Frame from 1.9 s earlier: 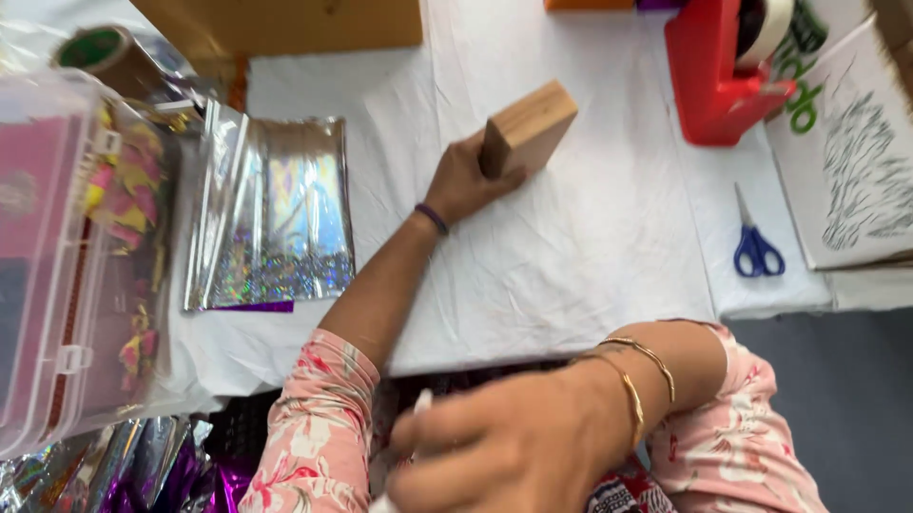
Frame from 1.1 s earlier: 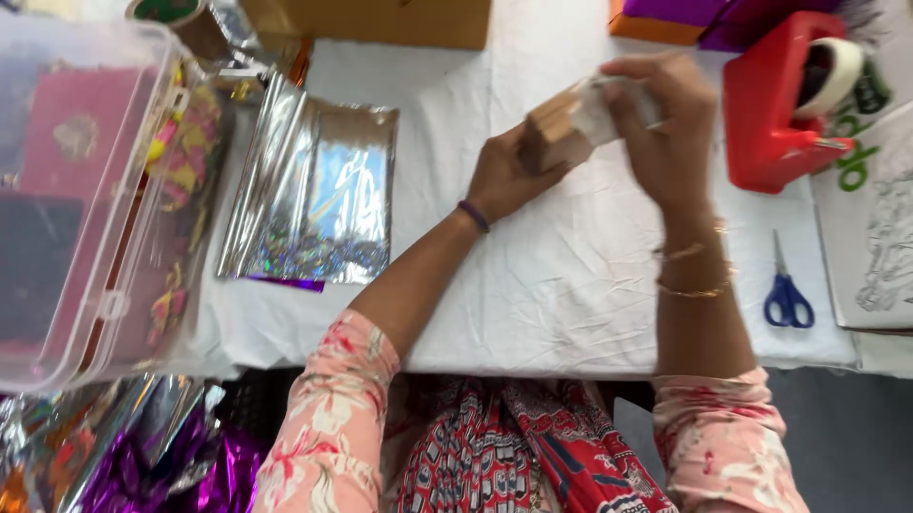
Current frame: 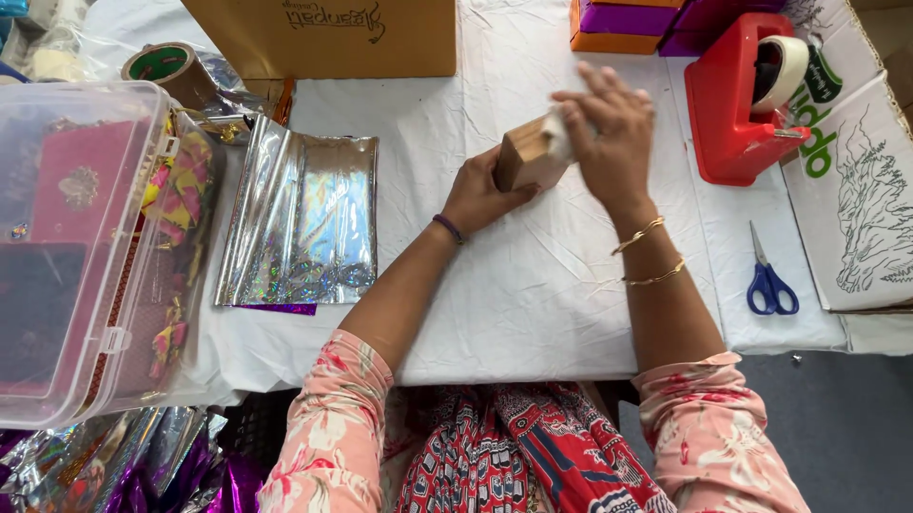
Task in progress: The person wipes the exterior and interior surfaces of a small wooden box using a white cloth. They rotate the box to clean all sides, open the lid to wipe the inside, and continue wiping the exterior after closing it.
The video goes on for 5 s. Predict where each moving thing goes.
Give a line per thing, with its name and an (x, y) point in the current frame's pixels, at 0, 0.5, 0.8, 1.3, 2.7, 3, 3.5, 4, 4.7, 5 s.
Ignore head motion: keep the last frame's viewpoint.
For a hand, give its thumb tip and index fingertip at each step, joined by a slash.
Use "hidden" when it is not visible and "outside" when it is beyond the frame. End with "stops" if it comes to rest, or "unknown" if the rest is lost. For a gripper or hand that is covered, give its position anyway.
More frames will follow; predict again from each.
small hinged wooden box: (531, 157) (529, 159) (535, 154) (524, 161) (512, 164) (542, 147) (563, 157) (562, 157) (547, 164) (559, 157)
small white cloth: (561, 135) (551, 144) (572, 130) (535, 154) hidden (580, 141) (500, 173) (523, 157) (576, 144) (513, 170)
right hand: (561, 107)/(550, 101) (546, 118)/(539, 107) (571, 103)/(560, 96) (539, 124)/(530, 115) (531, 126)/(521, 105) (594, 103)/(554, 110) (507, 152)/(506, 136) (506, 157)/(498, 132) (570, 123)/(566, 96) (515, 149)/(507, 118)

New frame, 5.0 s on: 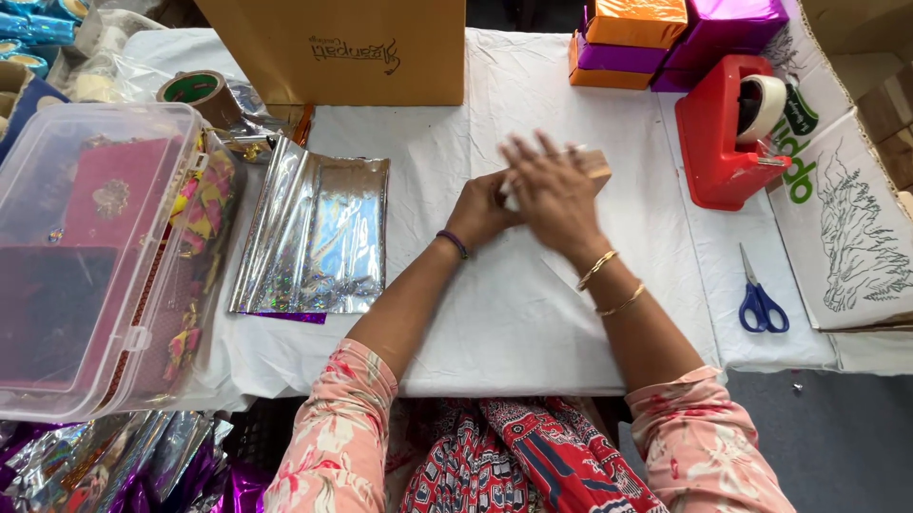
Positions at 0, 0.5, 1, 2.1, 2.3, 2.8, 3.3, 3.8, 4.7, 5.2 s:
small hinged wooden box: (559, 180) (559, 177) (553, 188) (493, 156) (505, 153) (512, 146) (522, 217) (506, 183) (518, 199) (519, 202)
small white cloth: (516, 191) (514, 190) (595, 159) (519, 174) (530, 171) (562, 153) (533, 177) (580, 135) (521, 154) (510, 152)
left hand: (526, 212)/(520, 185) (525, 212)/(520, 188) (548, 217)/(539, 176) (461, 136)/(481, 132) (489, 145)/(496, 137) (472, 144)/(471, 142) (505, 196)/(506, 172) (475, 145)/(483, 151) (498, 158)/(499, 152) (500, 169)/(500, 153)
right hand: (518, 171)/(510, 143) (519, 175)/(509, 149) (609, 135)/(586, 158) (525, 161)/(520, 125) (522, 164)/(535, 109) (547, 157)/(551, 116) (540, 177)/(525, 189) (577, 137)/(580, 105) (535, 165)/(526, 129) (534, 161)/(532, 132)

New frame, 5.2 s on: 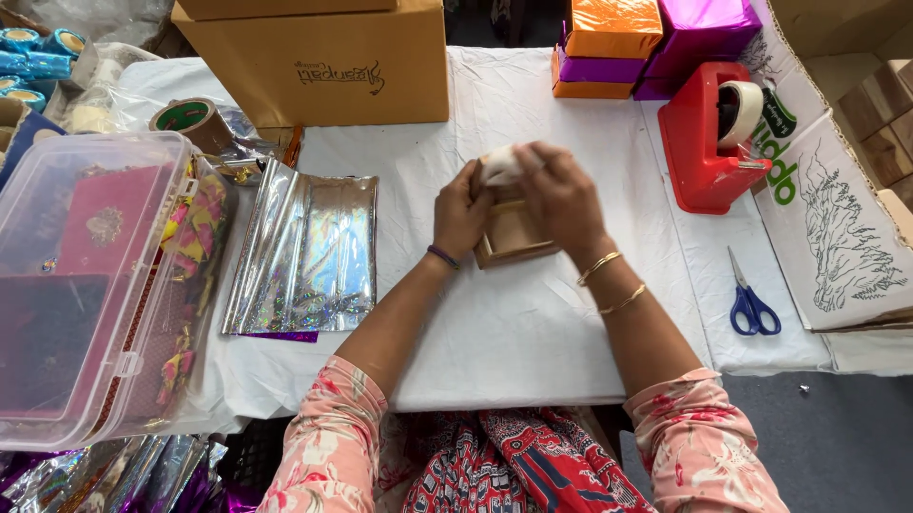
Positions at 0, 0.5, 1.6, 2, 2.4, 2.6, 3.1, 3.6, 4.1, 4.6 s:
small hinged wooden box: (512, 214) (512, 211) (511, 220) (509, 211) (509, 209) (510, 219) (514, 222) (521, 235) stops
small white cloth: (501, 165) (510, 165) (492, 178) (535, 168) (538, 166) (493, 177) (506, 179) (505, 187) (507, 181) (497, 187)
left hand: (492, 182)/(492, 166) (489, 184)/(490, 165) (496, 194)/(499, 172) (493, 189)/(493, 172) (493, 189)/(493, 171) (496, 195)/(496, 172) (500, 191)/(503, 173) (506, 203)/(512, 183) (503, 198)/(508, 179) (504, 205)/(508, 190)
right hand: (525, 174)/(520, 146) (528, 172)/(521, 146) (512, 183)/(509, 160) (538, 171)/(541, 155) (540, 169)/(543, 154) (508, 186)/(511, 163) (517, 178)/(510, 154) (503, 193)/(507, 157) (520, 183)/(515, 158) (518, 188)/(506, 160)

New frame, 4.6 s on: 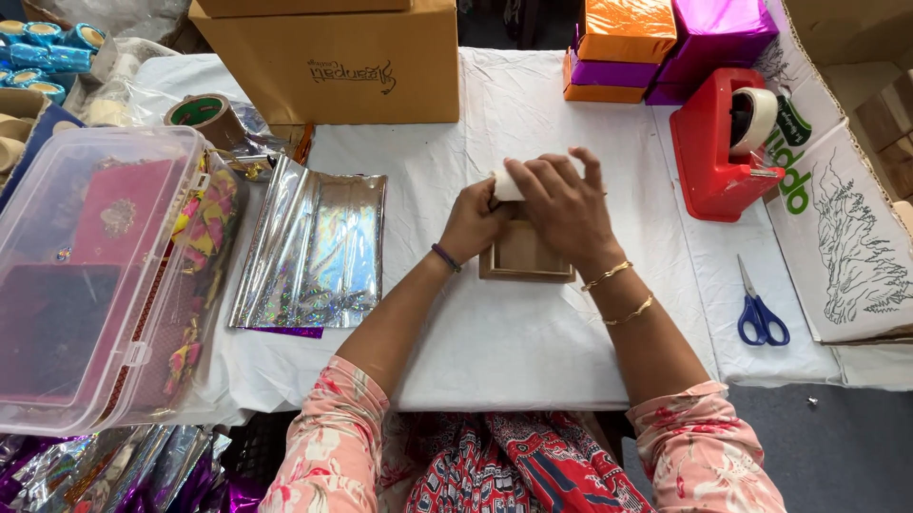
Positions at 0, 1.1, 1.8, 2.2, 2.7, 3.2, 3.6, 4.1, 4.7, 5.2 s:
small hinged wooden box: (524, 234) (515, 202) (504, 193) (506, 200) (506, 197) (497, 188) stops
small white cloth: (506, 184) (572, 151) (556, 169) (555, 171) (548, 176) (529, 174) (418, 139) (433, 135) (459, 153) (465, 167)
left hand: (512, 203)/(517, 187) (499, 177)/(501, 170) (487, 173)/(489, 167) (490, 178)/(492, 170) (489, 176)/(490, 169) (508, 181)/(464, 118) (443, 138)/(425, 129) (437, 145)/(433, 123) (474, 157)/(453, 127) (467, 165)/(461, 159)
right hand: (528, 185)/(516, 156) (564, 156)/(553, 145) (551, 168)/(541, 170) (553, 168)/(548, 167) (544, 174)/(537, 167) (520, 180)/(551, 166) (521, 174)/(571, 117) (538, 171)/(543, 147) (538, 175)/(542, 155) (534, 176)/(543, 160)

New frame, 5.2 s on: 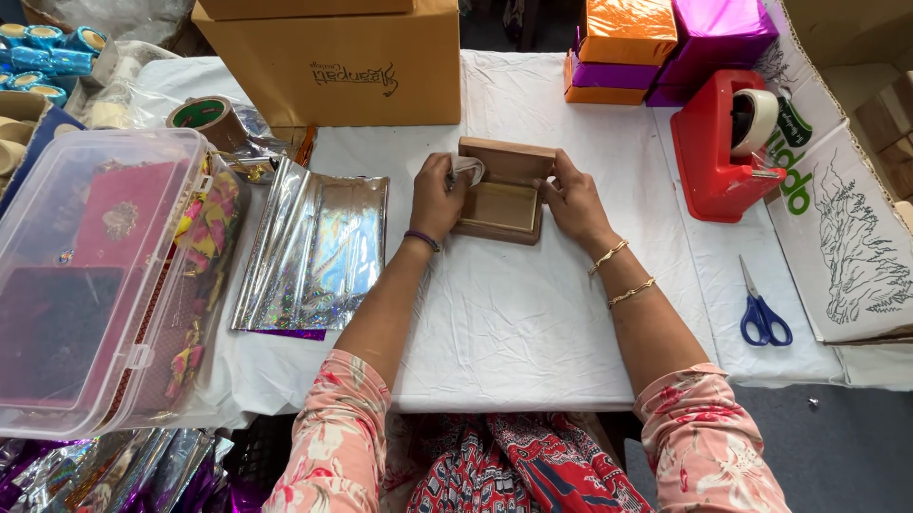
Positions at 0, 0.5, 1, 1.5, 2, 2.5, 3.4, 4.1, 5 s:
small white cloth: (466, 171) (464, 171) (447, 159) (451, 205) (448, 220) (523, 231) (471, 219) (517, 193) (552, 211)
left hand: (468, 169)/(463, 164) (466, 169)/(462, 162) (450, 164)/(441, 141) (450, 212)/(447, 198) (450, 232)/(450, 218) (519, 235)/(523, 222) (470, 226)/(475, 211) (510, 178)/(522, 183) (464, 168)/(456, 162)
right hand: (535, 180)/(544, 164) (533, 180)/(542, 164) (536, 178)/(544, 161) (536, 179)/(545, 161) (538, 176)/(548, 159) (536, 180)/(546, 160) (535, 180)/(544, 158) (518, 204)/(525, 171) (541, 213)/(542, 205)

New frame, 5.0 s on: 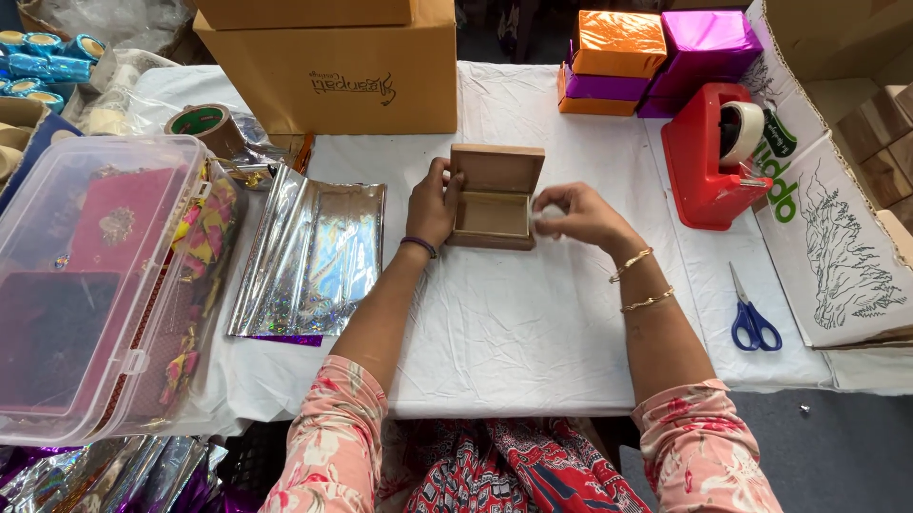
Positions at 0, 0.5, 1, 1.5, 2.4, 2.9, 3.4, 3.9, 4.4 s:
small white cloth: (548, 215) (543, 226) (541, 226) (485, 178) (481, 186) (483, 184) (467, 233) stops
right hand: (537, 217)/(538, 209) (537, 221)/(537, 217) (540, 224)/(535, 219) (504, 199)/(491, 185) (486, 215)/(484, 198) (460, 226)/(473, 197) (475, 236)/(471, 221) (468, 236)/(470, 227) (473, 239)/(471, 230)

